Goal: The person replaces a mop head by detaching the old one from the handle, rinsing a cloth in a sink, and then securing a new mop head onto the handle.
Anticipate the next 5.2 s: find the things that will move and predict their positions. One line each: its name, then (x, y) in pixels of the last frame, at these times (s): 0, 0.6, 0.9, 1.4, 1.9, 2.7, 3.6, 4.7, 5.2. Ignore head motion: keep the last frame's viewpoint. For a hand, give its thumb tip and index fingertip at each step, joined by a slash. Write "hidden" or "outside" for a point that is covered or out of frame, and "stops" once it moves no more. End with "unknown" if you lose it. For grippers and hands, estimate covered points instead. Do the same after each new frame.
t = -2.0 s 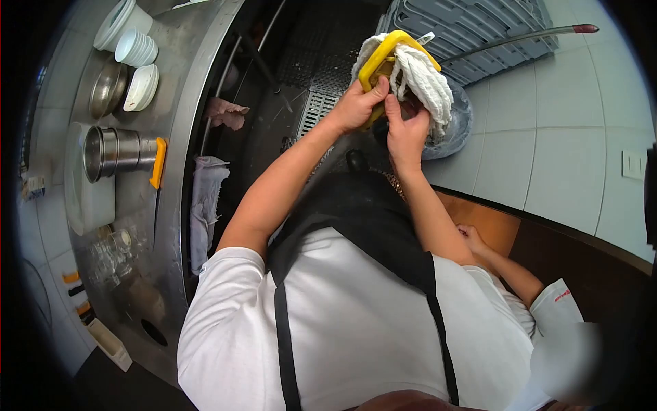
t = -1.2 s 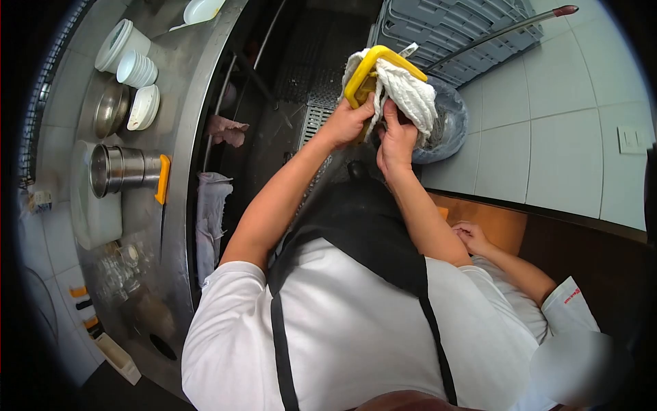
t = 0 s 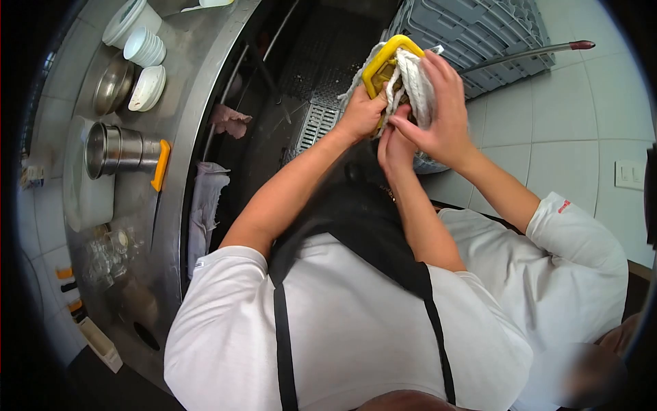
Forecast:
string mop with yellow clamp and gray handle: (392, 82) (407, 94) (403, 94) (412, 85) (436, 69) (441, 70) (407, 57) (287, 31) (220, 63)
left hand: (390, 81)/(399, 77) (377, 100)/(381, 92) (328, 166)/(334, 162) (335, 154)/(337, 167) (343, 147)/(347, 168) (336, 149)/(340, 174) (313, 159)/(319, 181) (242, 166)/(258, 190) (145, 138)/(128, 94)
right hand: (403, 108)/(405, 95) (348, 131)/(347, 138) (346, 130)/(350, 139) (355, 111)/(359, 121) (391, 128)/(375, 120) (453, 111)/(431, 97) (436, 62)/(427, 42) (298, 26)/(271, 20) (220, 65)/(219, 46)

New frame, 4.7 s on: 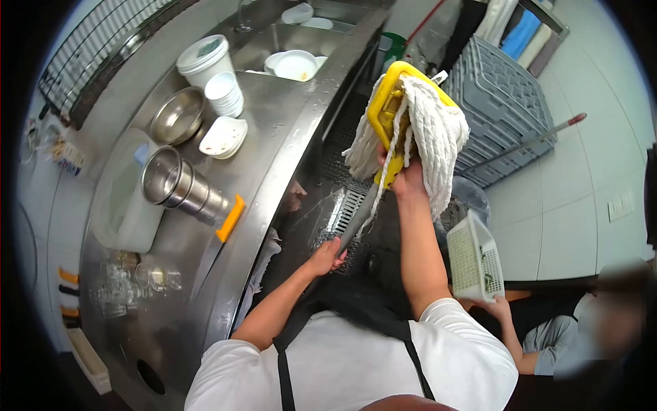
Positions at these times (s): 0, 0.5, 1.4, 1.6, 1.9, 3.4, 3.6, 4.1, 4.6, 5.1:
string mop with yellow clamp and gray handle: (402, 134) (368, 147) (375, 167) (371, 163) (370, 162) (365, 197) (364, 204) (371, 209) (391, 227) (405, 237)
left hand: (336, 236)/(342, 259) (336, 190)/(294, 141) (361, 150)/(353, 113) (349, 137)/(343, 116) (353, 133)/(342, 113) (356, 215)/(352, 188) (356, 225)/(351, 196) (347, 223)/(358, 201) (363, 243)/(375, 218) (379, 252)/(393, 226)
right hand: (422, 136)/(398, 124) (376, 151)/(363, 132) (376, 180)/(353, 161) (370, 178)/(346, 162) (366, 171)/(344, 164) (305, 242)/(309, 236) (302, 252)/(308, 235) (305, 258)/(306, 255) (313, 271)/(313, 273) (327, 275)/(322, 276)

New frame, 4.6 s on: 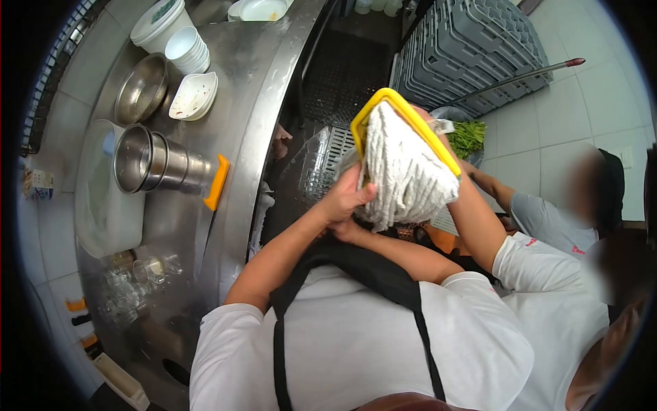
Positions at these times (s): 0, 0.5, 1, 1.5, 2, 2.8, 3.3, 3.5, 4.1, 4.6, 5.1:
string mop with yellow clamp and gray handle: (398, 164) (415, 175) (385, 179) (366, 167) (380, 171) (373, 161) (360, 160) (392, 166) (381, 154) (383, 161) (376, 161)
left hand: (375, 187)/(381, 156) (396, 196)/(403, 164) (408, 217)/(402, 166) (400, 214)/(387, 164) (399, 212)/(396, 167) (396, 204)/(385, 151) (399, 208)/(389, 155) (401, 209)/(389, 157) (394, 204)/(382, 151) (396, 200)/(386, 154) (396, 197)/(386, 155)
right hand: (317, 223)/(317, 225) (332, 224)/(327, 226) (372, 199)/(369, 189) (391, 155)/(389, 149) (387, 156)/(389, 142) (400, 145)/(398, 143) (344, 152)/(342, 154) (340, 204)/(337, 210) (332, 205)/(333, 207) (333, 201)/(333, 207) (333, 196)/(332, 204)

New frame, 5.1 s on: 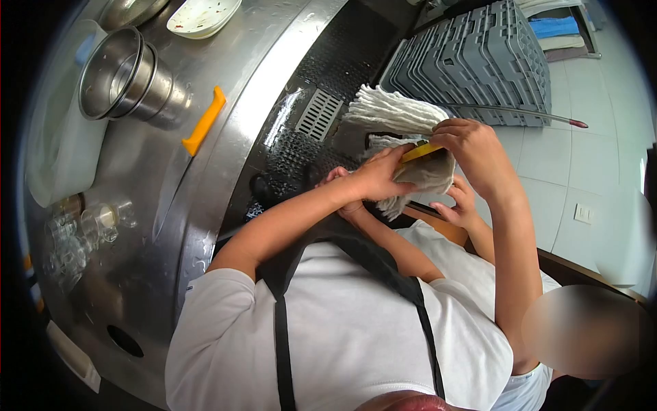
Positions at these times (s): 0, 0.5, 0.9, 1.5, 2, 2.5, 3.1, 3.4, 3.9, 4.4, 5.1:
string mop with yellow clamp and gray handle: (411, 152) (399, 152) (430, 142) (574, 128) (582, 110) stops
left hand: (412, 191)/(409, 145) (407, 187)/(401, 144) (429, 186)/(433, 135) (344, 179)/(332, 138) (268, 210)/(255, 190) (228, 264)/(220, 250) (301, 296)/(302, 298) (318, 291)/(317, 290) (325, 313)/(327, 312) (314, 319)/(316, 317) (297, 307)/(298, 305)
right hand: (342, 170)/(337, 178) (332, 168)/(324, 177) (352, 168)/(348, 166) (566, 130)/(562, 111) (463, 83)/(490, 89) (204, 257)/(187, 231) (235, 296)/(229, 299) (244, 242)/(247, 236) (238, 226)/(246, 223) (225, 208)/(236, 201) (266, 126)/(276, 113)

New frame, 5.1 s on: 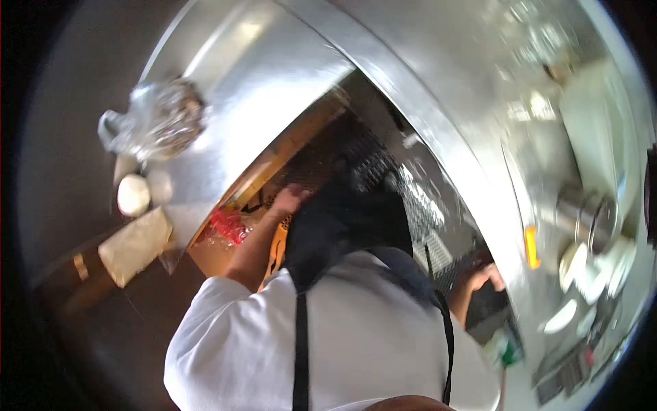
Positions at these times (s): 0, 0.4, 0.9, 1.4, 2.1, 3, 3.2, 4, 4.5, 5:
pink cloth: (489, 273) (337, 167) (301, 163) (420, 227) (568, 256) (568, 332) (565, 345) (562, 359) (589, 304) (591, 305)
chrome faucet handle: hidden hidden hidden hidden hidden (606, 328) (606, 328) (610, 301) (608, 290) (608, 290)
left hand: (307, 192)/(303, 189) (336, 170)/(357, 165) (300, 167)/(310, 153) (416, 235)/(428, 219) (579, 257)/(577, 255) (573, 335)/(574, 329) (570, 348)/(571, 341) (562, 365)/(564, 358) (593, 311)/(590, 309) (603, 304)/(602, 301)
right hand: (487, 264)/(488, 270) (348, 184)/(341, 166) (297, 198)/(303, 168) (447, 280)/(460, 255) (546, 353)/(554, 341) (563, 357)/(567, 351) (566, 357)/(570, 351) (611, 297)/(613, 294) (602, 299)/(600, 292) (584, 312)/(585, 308)

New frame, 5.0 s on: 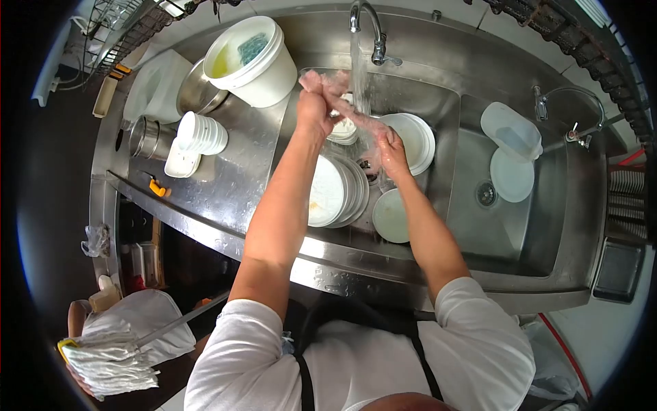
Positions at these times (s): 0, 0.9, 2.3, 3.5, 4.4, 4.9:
pink cloth: (349, 111) (365, 146) (352, 141) (363, 158) (349, 152) (353, 160)
left hand: (320, 80)/(333, 82) (357, 104)/(362, 103) (351, 115)/(363, 117) (344, 147)/(367, 145) (341, 167)/(377, 157) (342, 175)/(381, 162)
right hand: (374, 131)/(371, 127) (369, 114)/(360, 117) (346, 126)/(348, 122) (361, 132)/(356, 126) (356, 142)/(349, 132) (360, 147)/(352, 139)

